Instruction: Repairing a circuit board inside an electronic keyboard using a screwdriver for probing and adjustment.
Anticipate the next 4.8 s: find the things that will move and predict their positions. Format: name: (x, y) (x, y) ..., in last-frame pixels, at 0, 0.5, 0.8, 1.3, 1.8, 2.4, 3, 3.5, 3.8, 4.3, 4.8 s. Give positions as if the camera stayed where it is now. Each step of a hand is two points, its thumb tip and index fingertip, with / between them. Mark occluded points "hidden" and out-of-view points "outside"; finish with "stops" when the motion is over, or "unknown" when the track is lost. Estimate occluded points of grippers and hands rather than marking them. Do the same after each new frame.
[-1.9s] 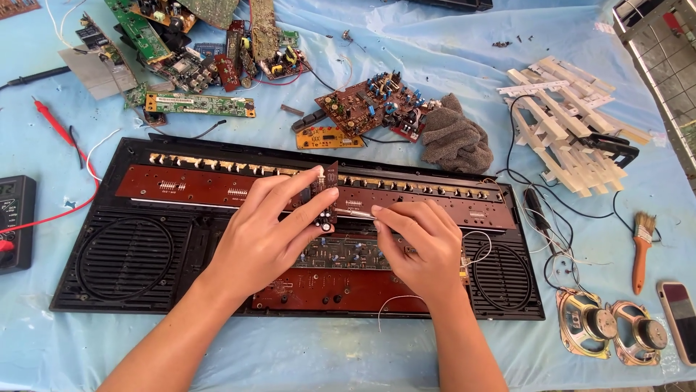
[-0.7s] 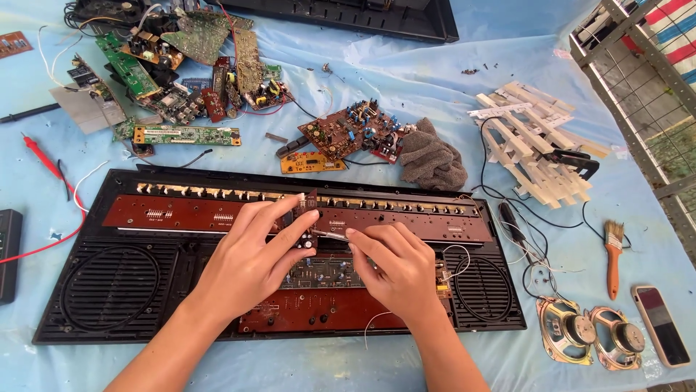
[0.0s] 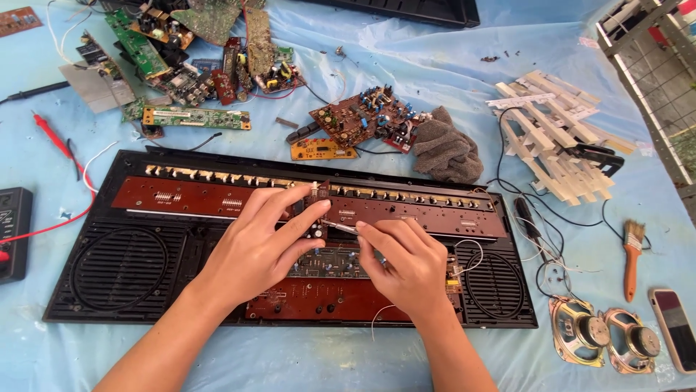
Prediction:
small brown circuit board with capacitors: (315, 213) (317, 215) (318, 216) (322, 219) (322, 220) (328, 219) (325, 216) (329, 222) (328, 220) (327, 219) (325, 215)
left hand: (320, 240)/(332, 202) (319, 243)/(333, 205) (318, 243)/(332, 206) (319, 245)/(343, 216) (318, 245)/(343, 215) (324, 250)/(343, 214) (327, 247)/(340, 209) (319, 247)/(346, 223) (318, 246)/(344, 219) (320, 244)/(342, 212) (328, 245)/(335, 208)
right hand: (366, 232)/(357, 231) (377, 231)/(363, 229) (371, 233)/(361, 232) (366, 233)/(362, 232) (360, 238)/(363, 233) (363, 239)/(369, 238) (366, 237)/(370, 233) (363, 239)/(368, 245) (366, 237)/(370, 241) (362, 235)/(367, 233) (355, 235)/(372, 232)

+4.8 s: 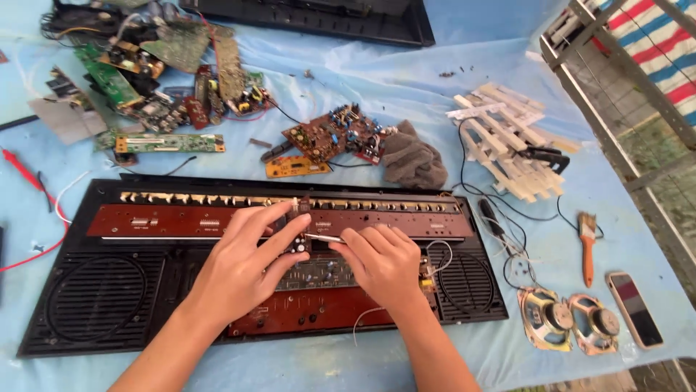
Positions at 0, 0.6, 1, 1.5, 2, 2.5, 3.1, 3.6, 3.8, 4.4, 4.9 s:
small brown circuit board with capacitors: (299, 226) (292, 225) (292, 223) (294, 221) (296, 227) (297, 231) (305, 239) (303, 236) (314, 244) stops
thin metal screwdriver: (329, 238) (323, 238) (324, 233) (326, 234) (328, 238) (328, 243) (337, 250) (354, 274) (351, 281) (345, 293) (339, 289)
left hand: (304, 255)/(308, 218) (285, 253)/(300, 221) (287, 249)/(302, 218) (296, 248)/(298, 222) (295, 253)/(300, 229) (300, 258)/(298, 232) (311, 273)/(309, 239) (306, 260)/(310, 236) stops
right hand: (329, 243)/(345, 239) (330, 241)/(331, 244) (329, 236)/(331, 233) (330, 233)/(336, 232) (332, 239)/(335, 230) (335, 241)/(336, 232) (341, 250)/(343, 240) (336, 254)/(342, 241) (329, 253)/(332, 247) stops

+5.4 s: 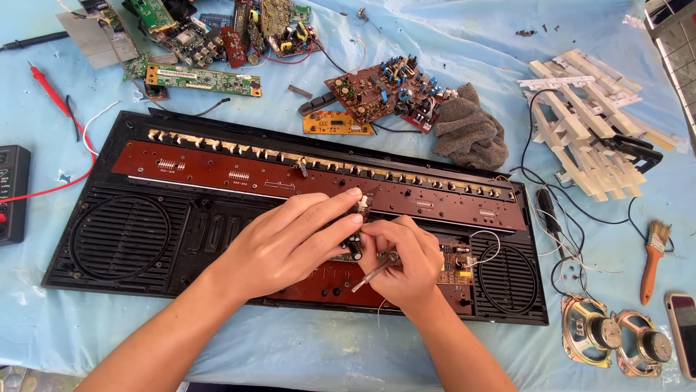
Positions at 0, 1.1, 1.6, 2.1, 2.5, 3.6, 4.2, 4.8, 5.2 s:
thin metal screwdriver: (372, 274) (372, 266) (357, 264) (360, 268) (361, 264) (377, 278) (378, 281) (373, 280) (375, 286)
left hand: (345, 244)/(355, 216) (343, 242)/(359, 215) (347, 241)/(363, 212) (348, 242)/(365, 208) (349, 236)/(359, 202) (349, 245)/(361, 210) (349, 243)/(359, 210) (350, 242)/(362, 212) (350, 244)/(363, 215)

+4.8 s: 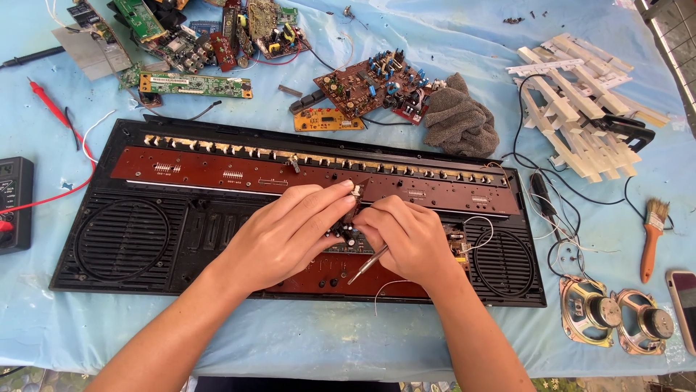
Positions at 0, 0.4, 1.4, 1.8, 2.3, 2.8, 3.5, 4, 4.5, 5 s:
thin metal screwdriver: (367, 266) (368, 272) (354, 267) (357, 265) (363, 264) (362, 269) (357, 263) (352, 262) stops
left hand: (342, 230)/(350, 199) (342, 232)/(351, 202) (345, 232)/(358, 191) (343, 232)/(356, 191) (346, 235)/(356, 186) (337, 226)/(347, 186) (339, 235)/(355, 195) stops
right hand: (367, 217)/(361, 219) (365, 222)/(359, 224) (368, 218)/(359, 214) (372, 216)/(363, 216) (377, 216)/(367, 217) (355, 224)/(354, 212) (374, 215)/(363, 216) (373, 214)/(362, 213) (371, 216)/(360, 215) (368, 211)/(356, 215)

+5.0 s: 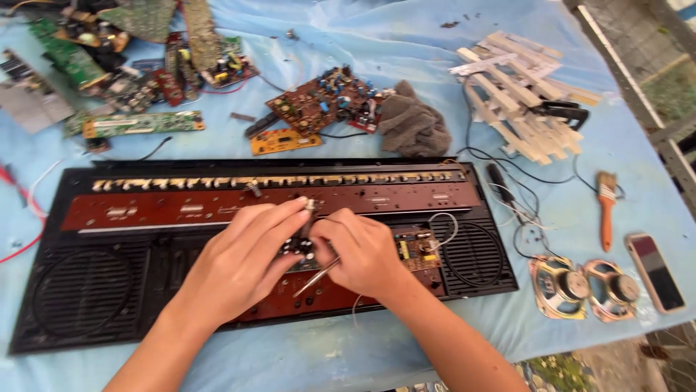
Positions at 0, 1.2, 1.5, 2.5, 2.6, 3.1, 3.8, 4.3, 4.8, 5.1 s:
small brown circuit board with capacitors: (303, 229) (306, 227) (308, 230) (311, 230) (310, 231) (311, 224) (309, 223) (316, 227) stops
thin metal screwdriver: (315, 279) (331, 279) (319, 278) (352, 260) (354, 262) (348, 248) (350, 263) (338, 273) (339, 271) (334, 274)
left hand: (301, 251)/(307, 213) (304, 250)/(304, 212) (303, 248)/(306, 212) (299, 250)/(300, 219) (299, 249)/(300, 221) (284, 231)/(300, 210) (292, 231)/(298, 207) (286, 232)/(306, 213) (289, 230)/(309, 211) (291, 235)/(309, 213)
right hand: (327, 230)/(316, 235) (322, 231)/(317, 232) (327, 232)/(322, 236) (317, 238)/(322, 235) (317, 238)/(323, 237) (315, 229)/(324, 236) (333, 224)/(338, 224) (327, 228)/(327, 231) (338, 222)/(335, 232) (336, 228)/(334, 235)

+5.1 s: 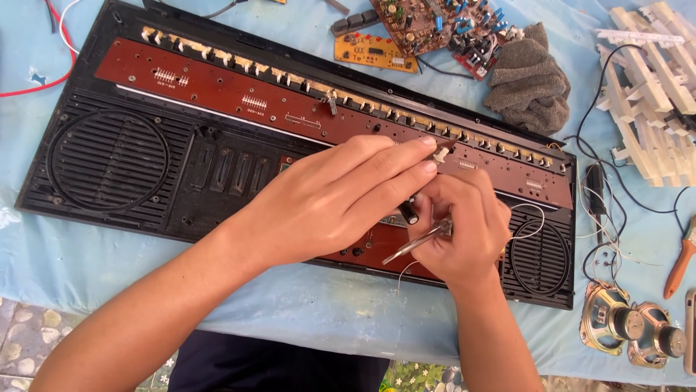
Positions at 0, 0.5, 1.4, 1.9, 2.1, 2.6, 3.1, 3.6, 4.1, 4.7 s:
small brown circuit board with capacitors: (424, 183) (422, 184) (419, 183) (415, 183) (414, 181) (412, 182) (410, 174) (405, 181) stops
thin metal screwdriver: (414, 243) (415, 241) (413, 244) (410, 242) (410, 242) (415, 242) (441, 242) (409, 252) (400, 245) (395, 237)
left hand: (395, 185)/(427, 162) (393, 183)/(424, 161) (389, 181)/(423, 158) (393, 189)/(419, 155) (401, 194)/(418, 155) (400, 194)/(419, 155) (395, 193)/(415, 150) (392, 193)/(416, 160) (398, 198)/(419, 162) (387, 199)/(412, 163)
right hand: (437, 189)/(427, 195) (434, 187)/(430, 199) (427, 194)/(422, 198) (426, 191)/(421, 196) (426, 191)/(420, 195) (432, 188)/(427, 194) (452, 191)/(448, 197) (418, 187)/(413, 189) stops

